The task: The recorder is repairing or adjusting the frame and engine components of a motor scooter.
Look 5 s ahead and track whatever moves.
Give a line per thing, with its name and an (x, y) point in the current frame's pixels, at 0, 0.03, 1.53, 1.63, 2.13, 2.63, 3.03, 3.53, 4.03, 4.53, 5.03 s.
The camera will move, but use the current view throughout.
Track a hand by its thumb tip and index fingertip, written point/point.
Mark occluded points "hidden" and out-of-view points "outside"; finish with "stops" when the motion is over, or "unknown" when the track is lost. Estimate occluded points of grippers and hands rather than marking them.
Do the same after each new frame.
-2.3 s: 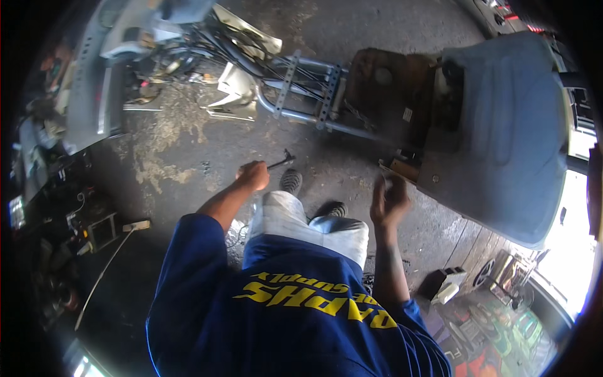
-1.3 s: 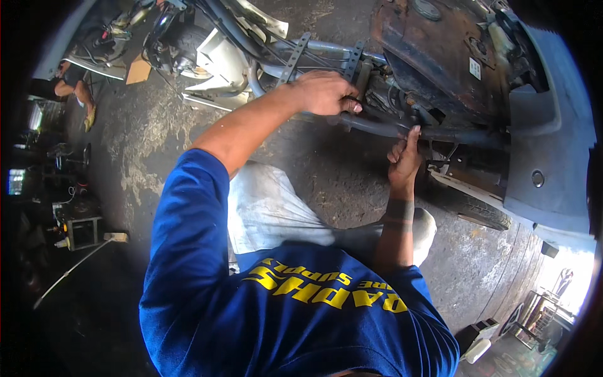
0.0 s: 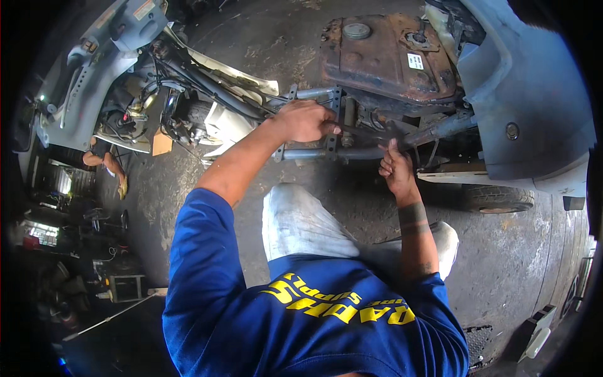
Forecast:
ratchet wrench with socket: (353, 131) (354, 131) (375, 122) (380, 126) (344, 132) (362, 124) (352, 125) (360, 150) (361, 144) (350, 139) (359, 131)
left hand: (337, 130)/(331, 123) (337, 130)/(331, 123) (353, 121)/(351, 115) (355, 119)/(354, 113) (329, 132)/(318, 125) (346, 119)/(331, 112) (339, 105)/(322, 107) (333, 154)/(329, 153) (353, 152)/(344, 146) (340, 123)/(326, 132) (349, 116)/(329, 125)
right hand: (393, 139)/(379, 147) (393, 139)/(379, 147) (400, 139)/(377, 142) (400, 139)/(377, 142) (391, 133)/(386, 143) (397, 134)/(390, 145) (397, 136)/(393, 143) (392, 133)/(392, 140) (388, 130)/(386, 139) (392, 132)/(388, 147) (396, 137)/(394, 137)

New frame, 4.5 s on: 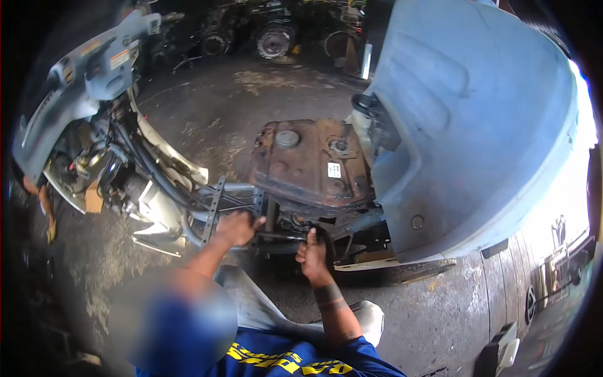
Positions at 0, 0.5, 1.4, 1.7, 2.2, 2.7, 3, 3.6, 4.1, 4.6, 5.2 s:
ratchet wrench with socket: (275, 237) (283, 230) (276, 241) (274, 236) (277, 237) (291, 229) (279, 226) (284, 237) (302, 232) (292, 225) (295, 237)
left hand: (267, 222)/(253, 229) (276, 216)/(257, 222) (267, 248)/(253, 242) (269, 240)/(254, 236) (271, 241)/(258, 234) (278, 234)/(264, 227) (268, 231)/(254, 224) (275, 246)/(261, 241) (283, 224)/(283, 214) (279, 227)/(278, 217) (287, 247)/(280, 236)
right hand: (313, 229)/(310, 243) (317, 233)/(316, 232) (313, 237)/(313, 248) (311, 231)/(311, 243) (311, 235)/(308, 243) (325, 228)/(316, 242) (319, 227)/(308, 242) (309, 230)/(313, 234) (326, 224)/(316, 243) (332, 221)/(322, 239) (322, 217)/(320, 225)

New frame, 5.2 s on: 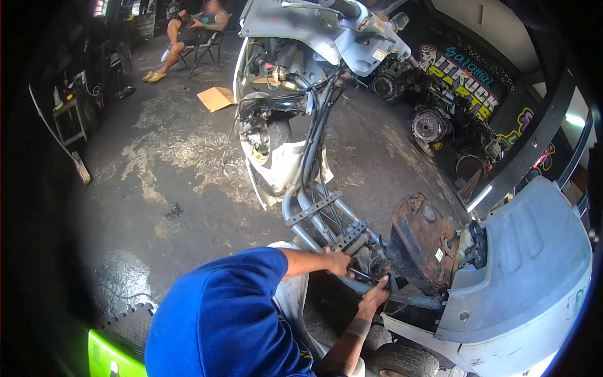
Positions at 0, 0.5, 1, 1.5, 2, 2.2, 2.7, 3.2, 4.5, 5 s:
ratchet wrench with socket: (360, 273) (384, 280) (373, 272) (377, 283) (372, 287) (369, 292) (373, 311) (373, 306) (357, 304) (357, 263)
left hand: (350, 275)/(349, 265) (385, 272)/(386, 266) (373, 274)/(369, 269) (384, 271)/(376, 265) (383, 271)/(373, 260) (383, 270)/(370, 266) (381, 274)/(383, 276) (382, 265)/(389, 264) (352, 305)/(357, 297) (365, 278)/(367, 266)
right hand: (384, 276)/(375, 280) (379, 277)/(380, 284) (383, 277)/(375, 278) (374, 276)/(373, 279) (361, 279)/(366, 283) (361, 287)/(366, 290) (365, 320)/(364, 320) (358, 322)/(364, 322) (389, 322)/(399, 321) (501, 322)/(501, 331)

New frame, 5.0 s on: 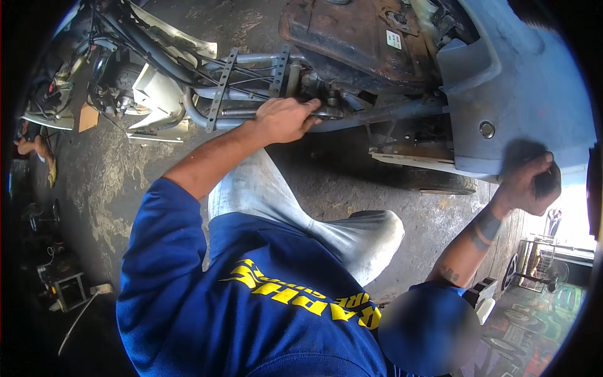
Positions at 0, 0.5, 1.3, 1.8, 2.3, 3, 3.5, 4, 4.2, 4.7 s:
ratchet wrench with socket: (300, 112) (321, 110) (324, 112) (286, 90) (337, 117) (341, 119) (326, 112) (302, 175) (296, 172) (296, 172)
left hand: (321, 124)/(315, 105) (336, 120)/(323, 104) (336, 122)/(322, 111) (340, 123)/(325, 111) (346, 122)/(336, 115) (358, 126)/(356, 115) (359, 125)/(354, 122) (349, 179)/(345, 171) (370, 146)/(370, 144) (364, 100)/(365, 101)
right hand: (548, 148)/(550, 161) (548, 155)/(548, 167) (548, 159)/(545, 168) (549, 164)/(543, 172) (547, 164)/(546, 174) (558, 163)/(556, 174) (567, 171)/(566, 183) (575, 178)/(571, 187) (575, 179)/(570, 186) (580, 180)/(577, 186)

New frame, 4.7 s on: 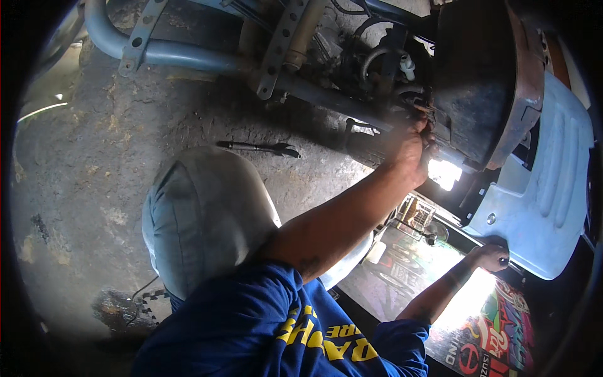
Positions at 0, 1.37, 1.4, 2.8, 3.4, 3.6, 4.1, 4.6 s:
ratchet wrench with socket: (260, 148) (260, 148) (260, 148) (260, 148) (260, 148) (281, 154) (342, 178) (390, 141)
left hand: (421, 118)/(423, 121) (426, 124)/(427, 127) (424, 125)/(426, 129) (417, 126)/(418, 133) (303, 160)/(308, 146) (246, 151)/(255, 140) (279, 146)/(279, 127) (336, 121)/(324, 85)
right hand: (510, 256)/(505, 253) (510, 259)/(505, 258) (510, 259)/(505, 258) (505, 259)/(500, 257) (496, 246)/(490, 244) (474, 201)/(476, 196) (424, 130)/(418, 126) (419, 127)/(409, 118)

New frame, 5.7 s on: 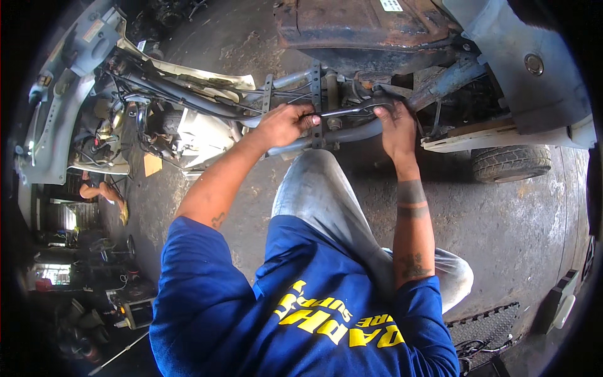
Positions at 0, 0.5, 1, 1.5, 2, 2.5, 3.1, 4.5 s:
ratchet wrench with socket: (339, 111) (332, 102) (322, 120) (329, 103) (344, 105) (339, 106) (351, 121) (375, 106)
left hand: (319, 121)/(311, 117) (317, 103)/(304, 99) (306, 125)/(296, 124) (308, 110)/(299, 107) (324, 109)/(306, 105) (321, 114)/(305, 110) (338, 130)/(333, 130) (354, 72)/(368, 59)
right hand: (377, 108)/(384, 100) (373, 105)/(378, 101) (381, 102)/(376, 122) (375, 91)/(373, 93) (376, 115)/(371, 116) (392, 102)/(381, 110) (365, 92)/(389, 99) (393, 90)/(375, 88)

